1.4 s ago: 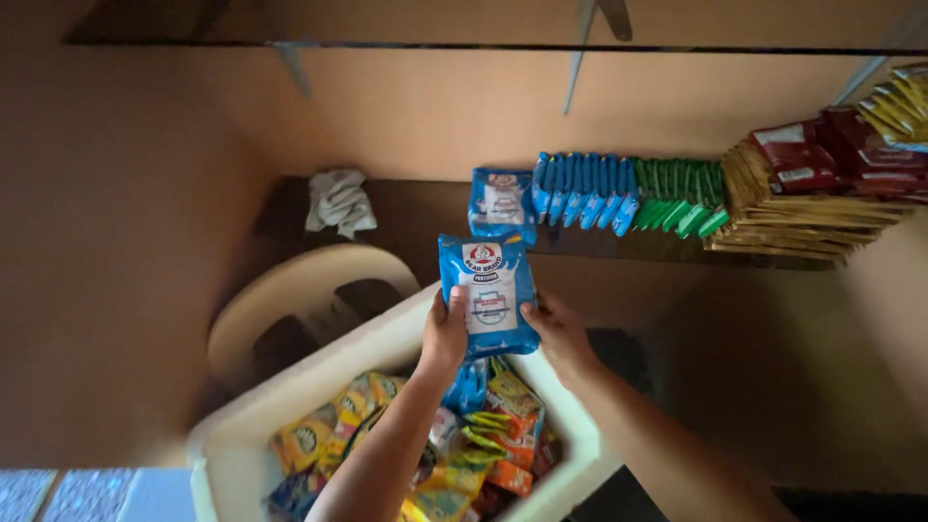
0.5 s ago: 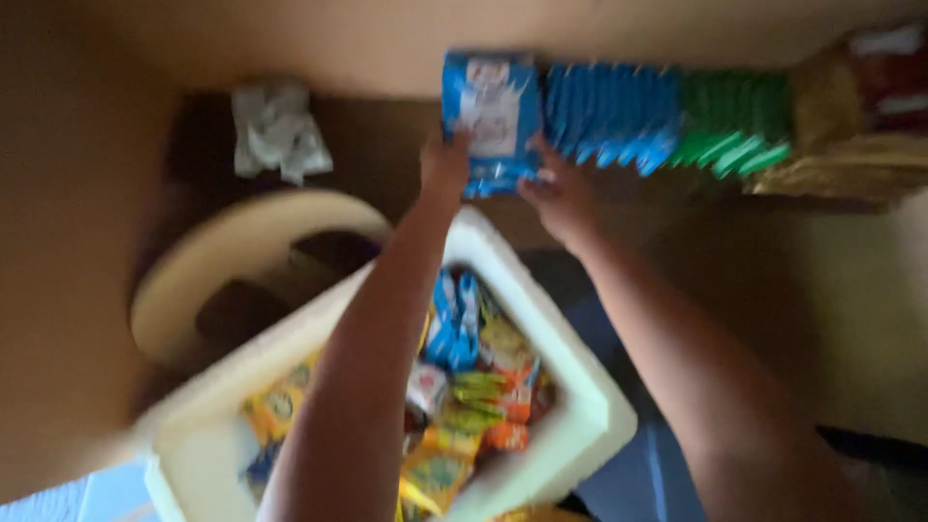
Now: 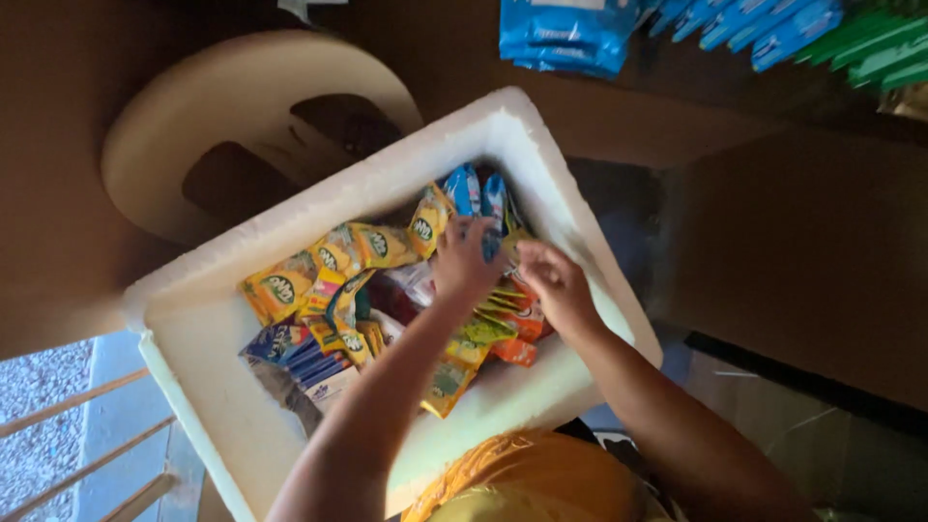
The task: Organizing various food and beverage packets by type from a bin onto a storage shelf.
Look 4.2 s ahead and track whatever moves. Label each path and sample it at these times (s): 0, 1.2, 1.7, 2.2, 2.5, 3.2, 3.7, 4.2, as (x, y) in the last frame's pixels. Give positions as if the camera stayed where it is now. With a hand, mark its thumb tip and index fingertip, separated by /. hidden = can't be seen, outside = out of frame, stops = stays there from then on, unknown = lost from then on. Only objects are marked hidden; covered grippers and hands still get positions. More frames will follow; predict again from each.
blue Bear Brand milk pouch: (464, 200) (506, 300) (532, 486) (742, 520) (730, 426) (659, 407) (675, 420) (673, 424)
left hand: (502, 246)/(486, 217) (513, 456)/(537, 446) outside outside (682, 434)/(664, 445) (502, 327)/(502, 339) (489, 308)/(504, 319) (546, 310)/(538, 313)
right hand: (525, 267)/(523, 246) (590, 271)/(548, 217) (555, 372)/(528, 272) (706, 451)/(804, 419) (701, 396)/(762, 344) (737, 351)/(778, 339) (691, 377)/(746, 356) (663, 341)/(694, 328)

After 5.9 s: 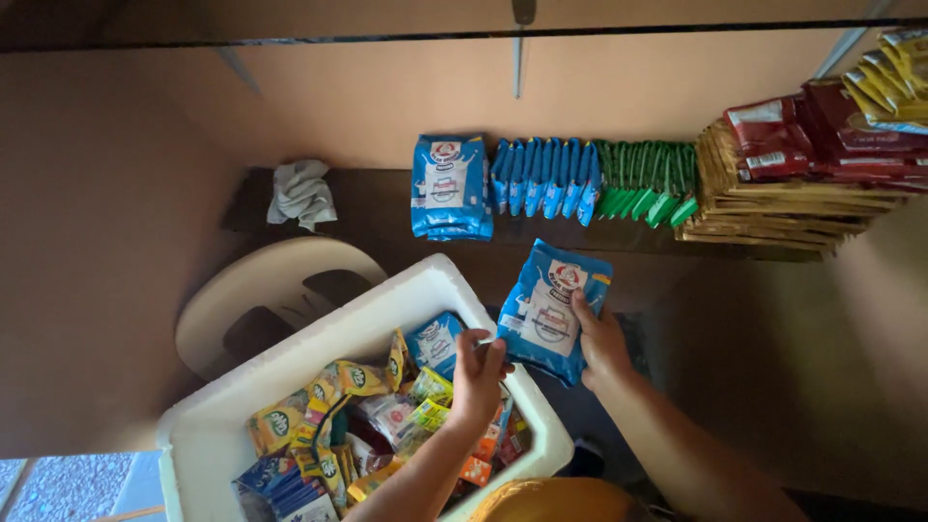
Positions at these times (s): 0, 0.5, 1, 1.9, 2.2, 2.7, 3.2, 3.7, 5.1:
blue Bear Brand milk pouch: (552, 312) (473, 234) (459, 199) (462, 183) stops
blue Bear Brand milk pouch: (438, 345) (438, 345) (438, 345) (438, 345) (438, 345) (455, 353) (392, 375) (391, 370) (410, 391)
left hand: (499, 344)/(488, 334) (420, 273)/(421, 275) (429, 243)/(424, 239) (420, 310)/(420, 306) (479, 414)/(465, 397) (473, 458)/(464, 428) (363, 350)/(394, 340) (327, 346)/(323, 352) (376, 412)/(341, 405)
right hand: (579, 292)/(566, 290) (490, 263)/(503, 227) (474, 218)/(485, 188) (494, 289)/(496, 266) (475, 360)/(477, 357) (475, 358)/(484, 344) (427, 379)/(419, 360) (454, 382)/(457, 347) (487, 356)/(500, 338)

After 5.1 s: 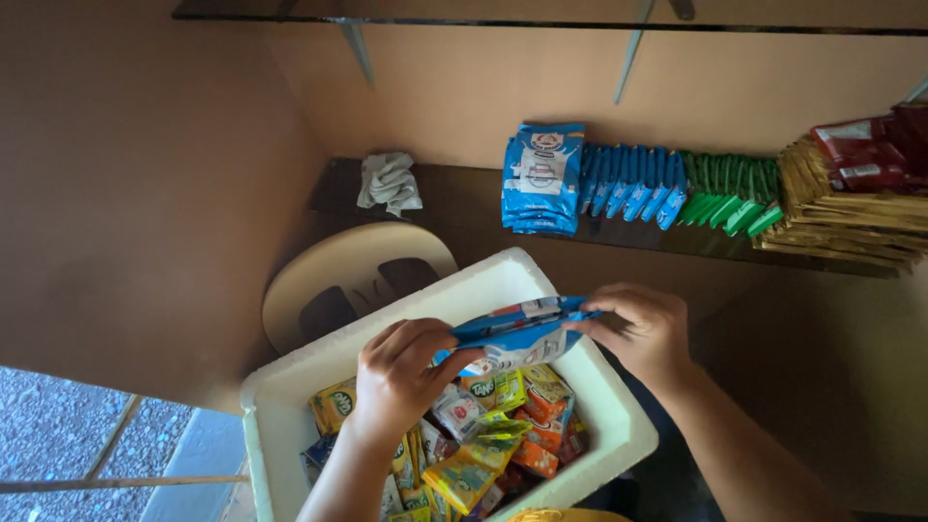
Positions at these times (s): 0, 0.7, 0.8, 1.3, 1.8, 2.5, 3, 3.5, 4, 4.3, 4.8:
blue Bear Brand milk pouch: (518, 335) (553, 315) (575, 304) (576, 288) (568, 145) (536, 158) stops
strip of blue Nestea sachets: (319, 458) (319, 458) (319, 458) (319, 458) (319, 458) (319, 458) (319, 458) (319, 458) (389, 450) (415, 422) (490, 389)
left hand: (478, 355)/(448, 344) (518, 305)/(486, 257) (525, 322)/(485, 264) (525, 304)/(506, 296) (529, 173)/(517, 187) (497, 220)/(488, 213) (423, 391)/(422, 394) (402, 481)/(379, 439) (408, 444)/(400, 422) (419, 398)/(413, 397) (491, 343)/(490, 331)
right hand: (573, 322)/(588, 305) (563, 337)/(556, 322) (590, 307)/(579, 293) (591, 290)/(587, 274) (584, 154)/(588, 125) (575, 200)/(603, 168) (464, 399)/(461, 381) (484, 481)/(478, 450) (491, 434)/(483, 402) (450, 427)/(436, 365) (482, 402)/(496, 264)

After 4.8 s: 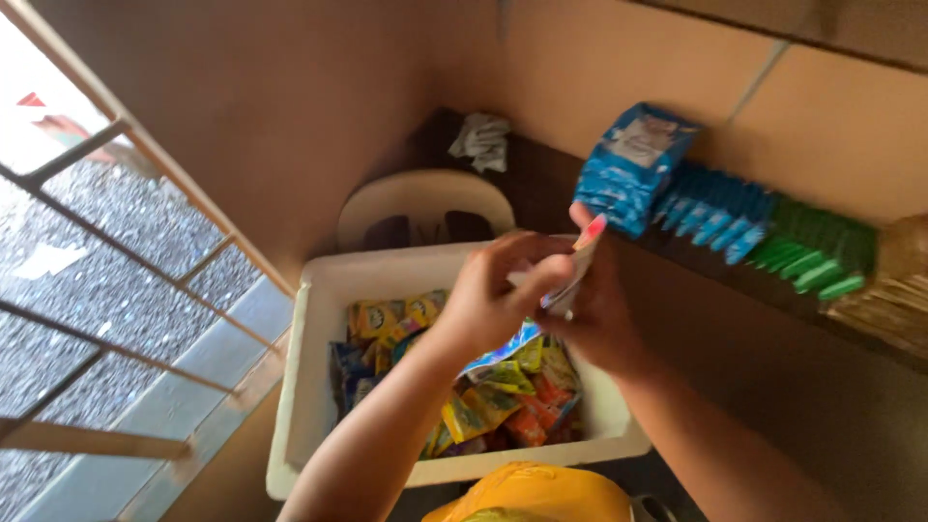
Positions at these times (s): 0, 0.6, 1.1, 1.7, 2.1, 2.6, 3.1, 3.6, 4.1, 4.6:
strip of blue Nestea sachets: (551, 297) (592, 302) (614, 285) (624, 303) (662, 276) (688, 305) (705, 276) (704, 298) (695, 311) (741, 321)
left hand: (560, 268)/(559, 264) (562, 308)/(557, 273) (601, 296)/(556, 266) (588, 295)/(578, 280) (628, 256)/(588, 242) (611, 303)/(605, 306) (637, 250)/(605, 240) (625, 291)/(617, 297) (637, 265)/(607, 251) (582, 337)/(582, 330)
right hand: (531, 321)/(580, 216) (721, 269)/(779, 180) (630, 273)/(614, 250) (688, 247)/(725, 207) (656, 267)/(683, 221) (755, 242)/(803, 210) (697, 262)/(732, 224) (723, 275)/(752, 242) (690, 291)/(728, 246) (795, 279)/(864, 237)

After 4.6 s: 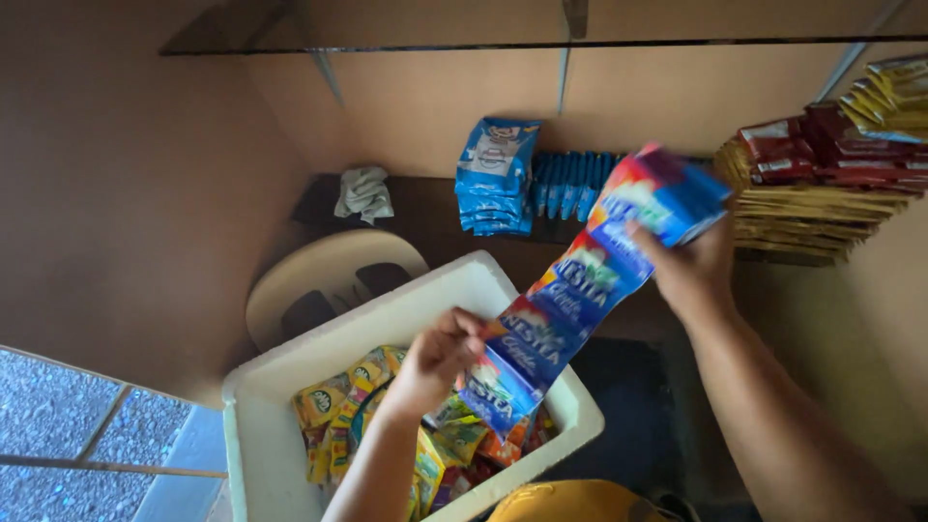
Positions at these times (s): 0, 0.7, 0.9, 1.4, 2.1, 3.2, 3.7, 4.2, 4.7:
strip of blue Nestea sachets: (583, 287) (543, 300) (557, 292) (536, 315) (600, 211) (573, 159) (576, 154) (578, 136) (578, 136)
left hand: (483, 344)/(482, 337) (493, 302)/(487, 305) (493, 321)/(482, 298) (512, 380)/(504, 319) (583, 249)/(562, 216) (561, 198)/(534, 171) (575, 202)/(534, 163) (524, 313)/(518, 288) (413, 414)/(381, 398)
right hand: (629, 225)/(662, 170) (574, 289)/(597, 233) (591, 270)/(619, 228) (574, 307)/(584, 289) (607, 256)/(639, 191) (579, 186)/(607, 133) (585, 194)/(625, 143) (538, 272)/(547, 233) (460, 435)/(440, 393)

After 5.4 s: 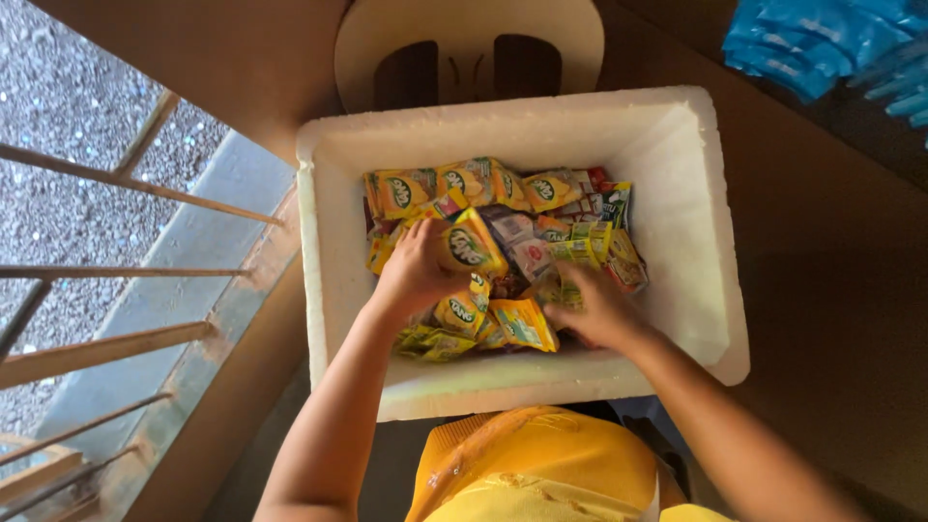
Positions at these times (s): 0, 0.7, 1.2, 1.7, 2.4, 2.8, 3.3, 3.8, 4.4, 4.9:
strip of yellow Tang sachets: (467, 264) (511, 273) (702, 317) (786, 309) (832, 356) (875, 319) (886, 351) (900, 335) (876, 324) outside
left hand: (465, 281)/(441, 224) (549, 245)/(543, 127) (738, 310)/(774, 149) (664, 304)/(656, 281) (796, 200)/(745, 186) (723, 332)/(717, 306) (876, 258)/(785, 253) (723, 323)/(715, 303) (806, 234)/(768, 201) (790, 333)/(763, 305)
right hand: (548, 310)/(556, 260) (601, 268)/(614, 220) (737, 285)/(721, 190) outside outside outside (926, 323)/outside outside (908, 286)/outside outside

